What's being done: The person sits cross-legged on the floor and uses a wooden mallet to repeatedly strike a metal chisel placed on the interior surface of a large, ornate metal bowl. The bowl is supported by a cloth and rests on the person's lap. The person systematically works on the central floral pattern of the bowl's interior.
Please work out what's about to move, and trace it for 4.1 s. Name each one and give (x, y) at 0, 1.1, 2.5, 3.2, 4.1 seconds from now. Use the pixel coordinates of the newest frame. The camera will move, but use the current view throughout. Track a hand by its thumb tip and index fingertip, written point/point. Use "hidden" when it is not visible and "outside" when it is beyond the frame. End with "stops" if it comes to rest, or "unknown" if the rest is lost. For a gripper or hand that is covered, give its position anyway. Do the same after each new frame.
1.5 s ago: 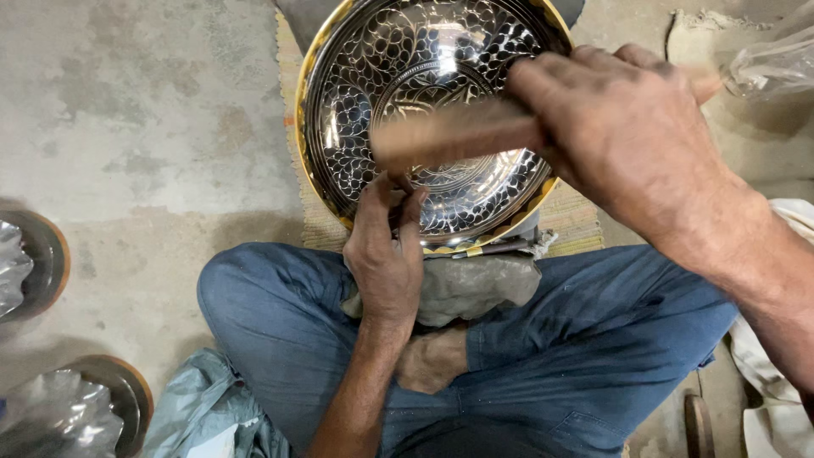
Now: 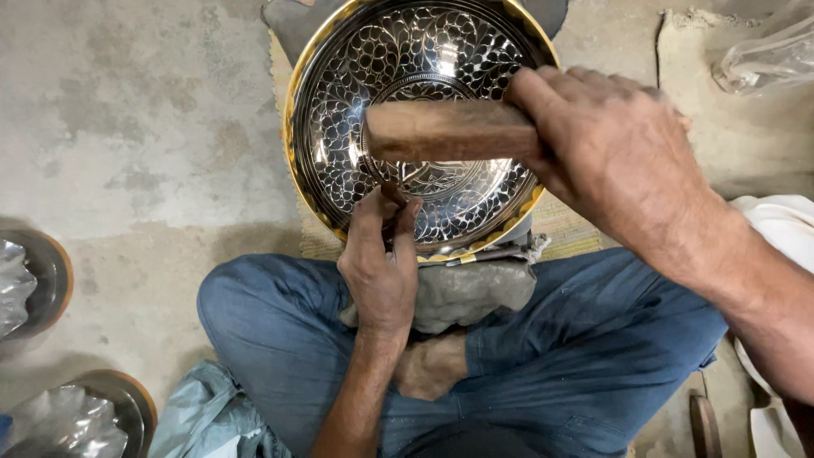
wooden mallet stick: (515, 131) (517, 133) (531, 152) (533, 149) (525, 103)
small metal chisel: (394, 198) (394, 201) (390, 223) (395, 216) (396, 197)
right hand: (513, 139)/(531, 114) (522, 146)/(538, 111) (518, 146)/(521, 123) (536, 146)/(542, 125) (546, 128)/(560, 76)

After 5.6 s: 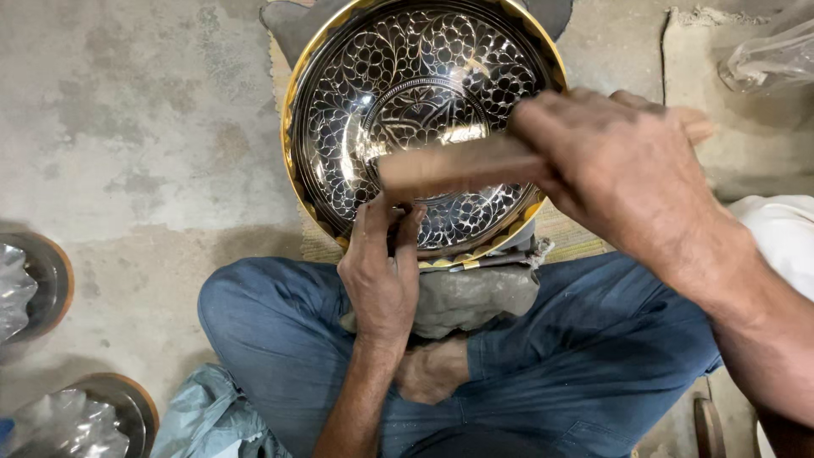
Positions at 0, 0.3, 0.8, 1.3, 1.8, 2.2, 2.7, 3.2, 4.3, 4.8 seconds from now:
wooden mallet stick: (528, 156) (519, 132) (512, 142) (530, 171) (525, 168) (523, 176) (517, 165) (528, 184) (526, 159) (525, 164)
small metal chisel: (397, 216) (402, 198) (403, 195) (400, 211) (404, 204) (402, 209) (406, 196) (404, 210) (393, 212) (390, 216)
right hand: (528, 150)/(539, 143) (525, 161)/(542, 133) (536, 173)/(549, 147) (532, 169)/(541, 149) (526, 165)/(538, 160) (525, 168)/(533, 163) (535, 196)/(545, 168) (545, 183)/(545, 164) (525, 148)/(532, 139) (526, 177)/(531, 144)

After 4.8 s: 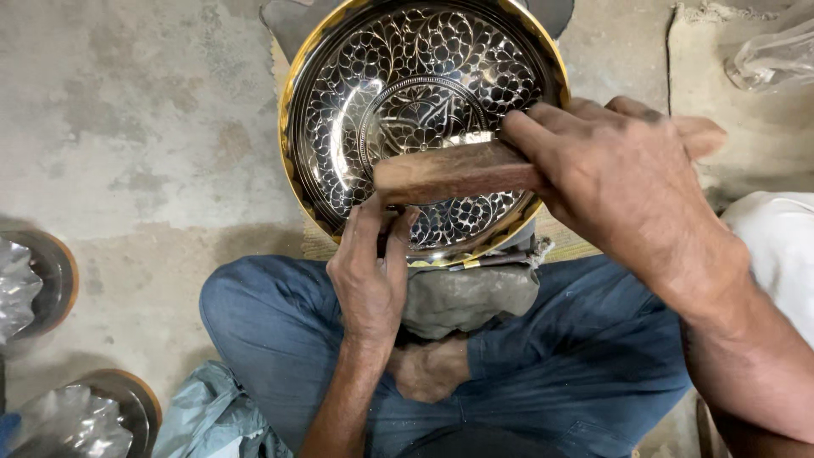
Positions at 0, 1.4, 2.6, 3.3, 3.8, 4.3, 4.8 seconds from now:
wooden mallet stick: (525, 163) (542, 112) (517, 188) (568, 166) (585, 133) (541, 201) (599, 152)
small metal chisel: (390, 215) (396, 194) (396, 211) (364, 208) (447, 186) stops
left hand: (405, 218)/(382, 189) (407, 217)/(387, 192) (403, 219)/(390, 191) (383, 224)/(363, 196) (458, 211)/(446, 176) (454, 218)/(446, 183) (451, 213)/(440, 179)
right hand: (526, 176)/(531, 143) (536, 155)/(558, 120) (538, 189)/(534, 170) (526, 214)/(559, 188) (544, 166)/(570, 146) (550, 242)/(557, 188) (588, 170)/(610, 143)

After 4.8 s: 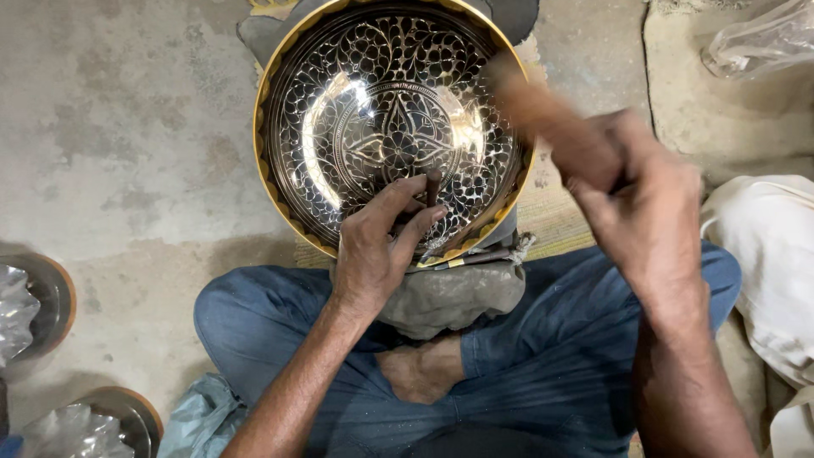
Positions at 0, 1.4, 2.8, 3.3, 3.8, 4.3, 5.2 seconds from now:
wooden mallet stick: (579, 146) (548, 172) (529, 187) (553, 159) (524, 194) (536, 195) (533, 189)
right hand: (570, 165)/(589, 137) (562, 176)/(572, 152) (556, 209)/(562, 177) (548, 210)/(570, 186) (555, 218)/(561, 196) (559, 211)/(564, 181) (544, 227)/(560, 189)

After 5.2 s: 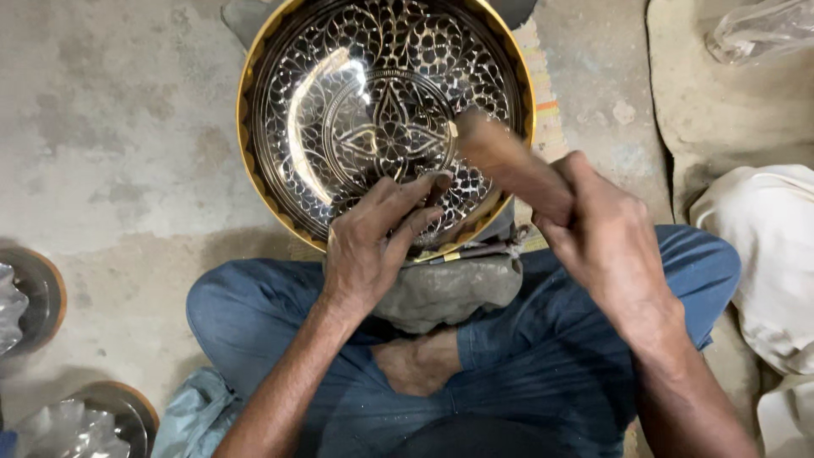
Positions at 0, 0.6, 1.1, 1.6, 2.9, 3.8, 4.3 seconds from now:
wooden mallet stick: (532, 179) (516, 188) (646, 107) (539, 176) (529, 170) (532, 170) (512, 189)
right hand: (542, 219)/(559, 180) (537, 220)/(541, 177) (559, 157)/(583, 151) (551, 191)/(571, 165) (549, 210)/(558, 174) (553, 211)/(560, 172) (542, 219)/(553, 187)

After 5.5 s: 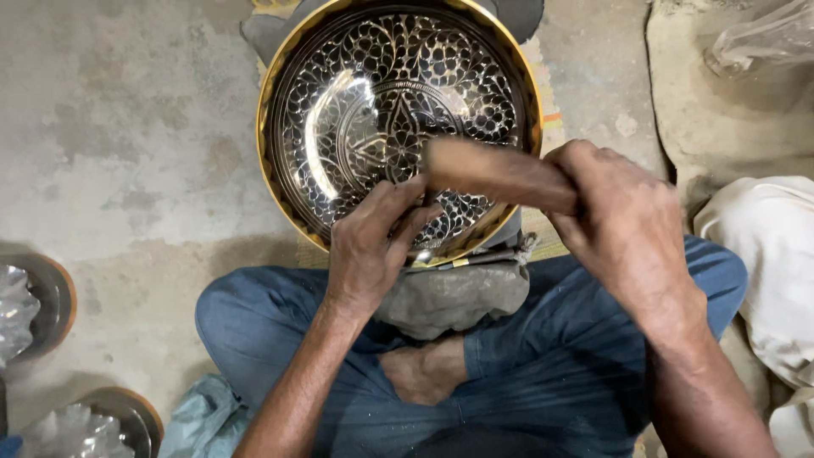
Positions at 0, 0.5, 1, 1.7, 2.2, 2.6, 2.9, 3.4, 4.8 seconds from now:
wooden mallet stick: (528, 181) (555, 153) (562, 148) (559, 151) (544, 160) (546, 170) (534, 177) (533, 172) (542, 154)
small metal chisel: (429, 197) (430, 191) (431, 192) (433, 191) (434, 194) (436, 197) (414, 181) (408, 198) (413, 192)
left hand: (434, 216)/(425, 180) (435, 216)/(428, 185) (432, 215)/(423, 179) (434, 216)/(428, 183) (436, 218)/(431, 183) (436, 219)/(430, 182) (426, 202)/(412, 178) (425, 203)/(409, 176) (426, 207)/(411, 184)
right hand: (557, 205)/(563, 172) (550, 192)/(582, 170) (553, 195)/(587, 160) (553, 195)/(578, 172) (551, 206)/(578, 172) (550, 211)/(573, 182) (550, 206)/(559, 165) (546, 191)/(540, 143) (559, 150)/(557, 132)

